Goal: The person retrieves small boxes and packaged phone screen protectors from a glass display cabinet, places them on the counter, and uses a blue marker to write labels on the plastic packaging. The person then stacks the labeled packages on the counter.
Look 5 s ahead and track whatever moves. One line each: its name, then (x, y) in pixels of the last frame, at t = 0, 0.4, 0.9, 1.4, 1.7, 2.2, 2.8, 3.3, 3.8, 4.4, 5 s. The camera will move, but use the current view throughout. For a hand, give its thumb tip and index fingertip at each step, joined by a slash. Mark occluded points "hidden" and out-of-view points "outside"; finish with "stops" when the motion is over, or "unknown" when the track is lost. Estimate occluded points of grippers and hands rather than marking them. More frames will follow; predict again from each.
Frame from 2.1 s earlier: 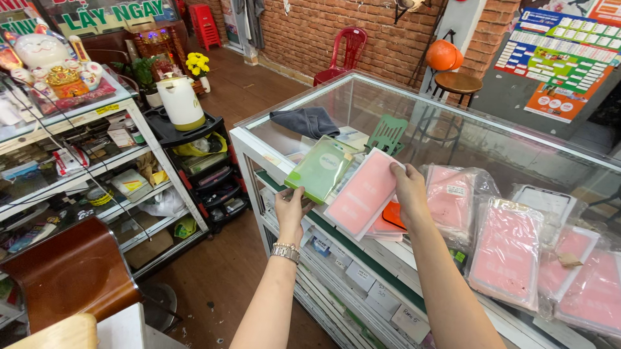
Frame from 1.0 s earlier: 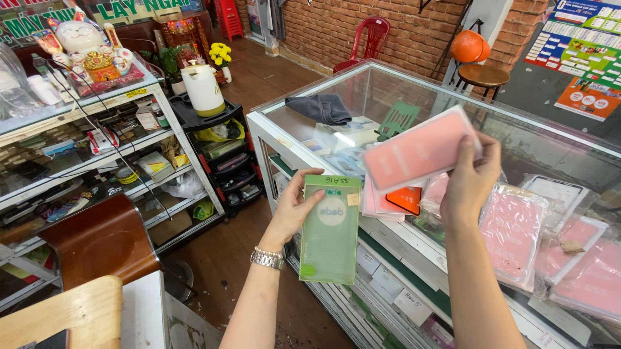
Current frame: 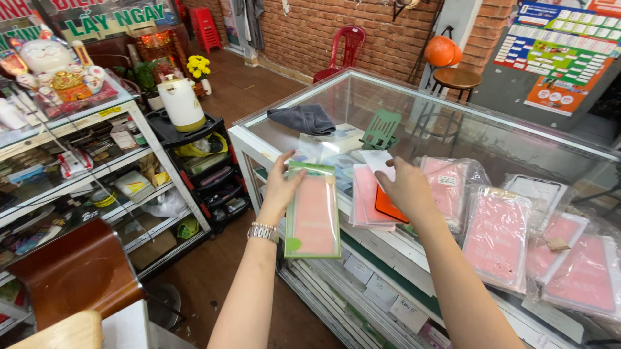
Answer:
green and clear plastic box: (312, 210) (327, 180) (318, 175) stops
pink sleeved screen protector: (315, 214) (329, 182) (322, 176) stops
white translucent sleeve: (379, 165) (395, 165) (358, 159) (327, 183) (348, 194) (353, 214) (378, 256) (373, 263) (373, 269) (360, 268) (352, 271)
orange glass screen protector: (389, 204) (387, 196) (385, 184) (406, 201) (387, 223) (388, 241) (456, 177) (444, 183) (422, 188) (414, 189) (389, 202)
left hand: (305, 175)/(295, 154) (315, 149)/(295, 136) (364, 164)/(368, 161) (330, 186)/(330, 177) (354, 203)/(360, 194) (344, 187)/(345, 182) (390, 233)/(380, 230) (384, 239)/(381, 232) (380, 238)/(379, 234) (360, 229)/(362, 231) (355, 229)/(357, 231)
right hand: (375, 173)/(389, 163) (392, 190)/(400, 188) (381, 187)/(392, 170) (417, 208)/(413, 201) (395, 227)/(395, 218) (397, 244)/(393, 231) (447, 194)/(455, 169) (439, 199)/(444, 180) (422, 205)/(423, 188) (416, 205)/(422, 176) (402, 184)/(413, 157)

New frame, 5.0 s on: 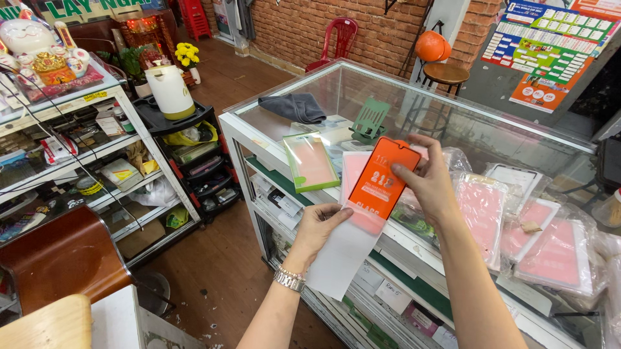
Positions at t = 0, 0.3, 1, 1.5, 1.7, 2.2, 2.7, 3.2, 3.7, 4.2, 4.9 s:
white translucent sleeve: (344, 252) (336, 240) (374, 185) (370, 190) (368, 190) (379, 185) (366, 182) stops
orange glass screen protector: (382, 184) (340, 233) (374, 187) (369, 191) (368, 192) (379, 187) (367, 183) stops
bagged pack of pink screen protectors: (452, 164) (452, 164) (452, 164) (452, 164) (452, 164) (452, 164) (452, 164) (452, 164) (440, 167) (444, 165) (449, 157)
left hand: (349, 212)/(350, 214) (336, 197)/(340, 201) (370, 164)/(358, 156) (374, 178)/(355, 162) (361, 177)/(349, 166) (390, 173)/(375, 155) (438, 205)/(433, 186) (428, 203)/(422, 195) (419, 186)/(407, 163) (421, 190)/(413, 160) (431, 157)/(425, 163)
right hand: (395, 167)/(406, 142) (360, 201)/(358, 183) (371, 182)/(393, 155) (369, 185)/(398, 157) (368, 186)/(398, 161) (412, 185)/(431, 156) (457, 226)/(490, 197) (448, 211)/(457, 185) (447, 219)/(445, 198) (446, 222)/(445, 199) (473, 195)/(472, 182)

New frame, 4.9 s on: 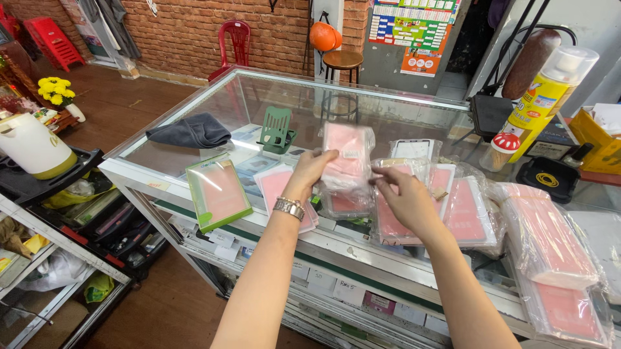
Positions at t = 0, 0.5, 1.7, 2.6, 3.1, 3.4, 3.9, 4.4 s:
bagged pack of pink screen protectors: (345, 154) (335, 167) (337, 265) (363, 295) (359, 313) (370, 339) outside outside
left hand: (336, 152)/(335, 157) (329, 162)/(317, 141) (326, 224)/(322, 201) (345, 243)/(330, 216) (348, 260)/(338, 228) (354, 274)/(348, 244) (416, 334)/(391, 292) outside/(409, 328)
right hand: (379, 183)/(375, 169) (359, 182)/(360, 154) (386, 205)/(375, 232) (390, 251)/(380, 268) (423, 240)/(415, 237) (427, 244)/(437, 223) (435, 339)/(412, 295) outside/(463, 330)

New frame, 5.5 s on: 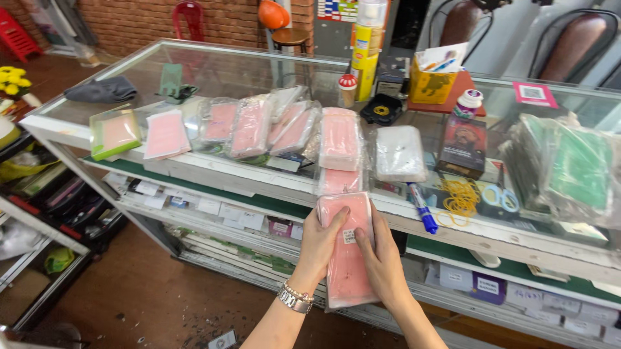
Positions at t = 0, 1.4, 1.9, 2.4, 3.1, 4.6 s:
bagged pack of pink screen protectors: (349, 250) (388, 260) (423, 273) (449, 285) (432, 224) (440, 222)
left hand: (344, 210)/(343, 201) (386, 215)/(397, 212) (441, 230)/(454, 215) (468, 253)/(452, 219) (411, 181)/(422, 186) (401, 162)/(442, 196)
right hand: (361, 232)/(370, 205) (449, 216)/(435, 217) (432, 272)/(426, 255) (478, 254)/(482, 232) (503, 213)/(497, 187) (471, 212)/(455, 217)

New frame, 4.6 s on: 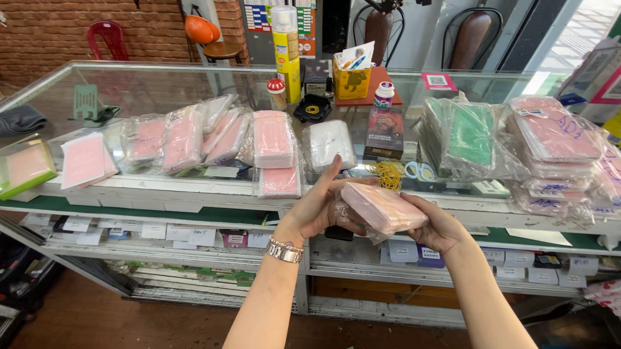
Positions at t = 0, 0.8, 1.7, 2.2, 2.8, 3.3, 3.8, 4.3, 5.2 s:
bagged pack of pink screen protectors: (381, 207) (314, 154) (328, 177) (329, 173) (328, 169) (326, 169) (329, 179) stops
blue marker: (353, 189) (353, 189) (380, 209) (391, 210) (401, 231) (409, 233) (393, 237) (369, 239) (372, 236)
left hand: (334, 156)/(377, 183) (305, 168)/(308, 156) (317, 174)/(327, 175) (316, 168)/(328, 168) (319, 174)/(329, 175) (309, 177)/(325, 171) (321, 176)/(329, 178) stops
right hand: (409, 195)/(397, 202) (379, 191)/(379, 180) (380, 202)/(373, 186) (367, 205)/(365, 189) (385, 220)/(382, 208) (387, 218)/(392, 212) (366, 222)/(375, 210) (342, 222)/(349, 213) (344, 220)/(352, 212)

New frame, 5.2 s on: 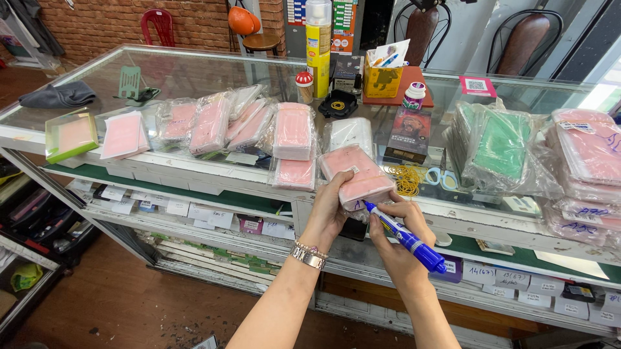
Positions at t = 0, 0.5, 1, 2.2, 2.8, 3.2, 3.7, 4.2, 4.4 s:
bagged pack of pink screen protectors: (356, 176) (356, 177) (355, 176) (353, 174) (351, 171) (370, 184) (395, 180) (436, 190) (452, 188)
blue marker: (405, 237) (407, 236) (415, 235) (420, 231) (453, 219) (425, 212) (454, 214) (503, 235) (523, 234)
left hand: (348, 172)/(358, 177) (348, 173)/(356, 175) (346, 172)/(356, 176) (344, 170)/(353, 173) (328, 167)/(346, 166) (341, 178)/(365, 180) (368, 178)/(387, 180) (414, 178)/(417, 177) (430, 186)/(427, 170)
right hand: (371, 217)/(380, 210) (375, 214)/(384, 208) (379, 211)/(389, 206) (387, 205)/(397, 200) (434, 195)/(436, 183) (396, 203)/(401, 186) (422, 206)/(434, 187) (468, 215)/(485, 198) (486, 211)/(500, 197)

